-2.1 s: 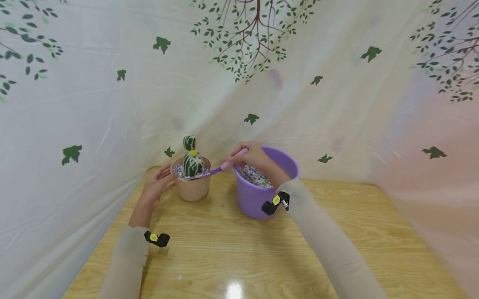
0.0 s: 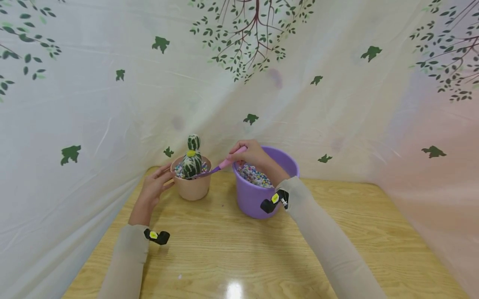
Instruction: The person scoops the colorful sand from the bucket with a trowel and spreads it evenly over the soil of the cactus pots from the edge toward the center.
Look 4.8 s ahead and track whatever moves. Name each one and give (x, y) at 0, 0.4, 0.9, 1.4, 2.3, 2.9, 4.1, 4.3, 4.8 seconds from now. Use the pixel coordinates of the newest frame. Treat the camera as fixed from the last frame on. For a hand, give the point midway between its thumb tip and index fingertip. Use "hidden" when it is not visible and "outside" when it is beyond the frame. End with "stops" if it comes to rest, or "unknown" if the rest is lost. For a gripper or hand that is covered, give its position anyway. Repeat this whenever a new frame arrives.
purple trowel with pink handle: (213, 170) (213, 170) (212, 171) (212, 171) (248, 151) (284, 160) (275, 163) (275, 167) (275, 170)
left hand: (174, 168) (173, 167) (172, 166) (173, 165) (168, 162) (221, 148) (237, 165) stops
right hand: (230, 157) (229, 157) (228, 157) (228, 159) (266, 147) (296, 154) (280, 159) (282, 161) (284, 164)

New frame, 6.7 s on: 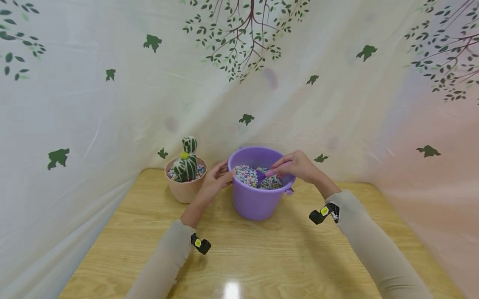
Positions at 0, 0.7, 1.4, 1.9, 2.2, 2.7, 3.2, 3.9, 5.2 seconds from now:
purple trowel with pink handle: (263, 174) (271, 167) (275, 163) (272, 159) (267, 159) (252, 159) (233, 160) (222, 164) (218, 167)
left hand: (233, 166) (233, 166) (233, 165) (233, 166) (233, 168) (216, 176) (173, 158) (167, 171) (169, 171)
right hand: (274, 170) (285, 163) (290, 160) (289, 155) (284, 154) (269, 154) (250, 153) (237, 157) (232, 159)

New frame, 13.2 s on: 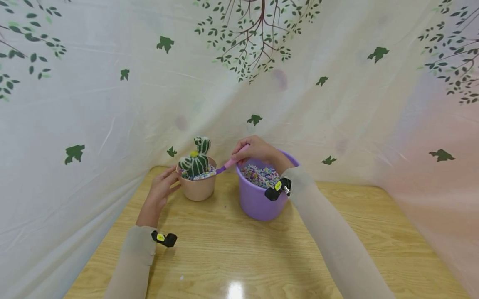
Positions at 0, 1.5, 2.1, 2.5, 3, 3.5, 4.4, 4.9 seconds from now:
right hand: (233, 158) (237, 156) (237, 155) (237, 154) (240, 153) (241, 151) (236, 152) (235, 153)

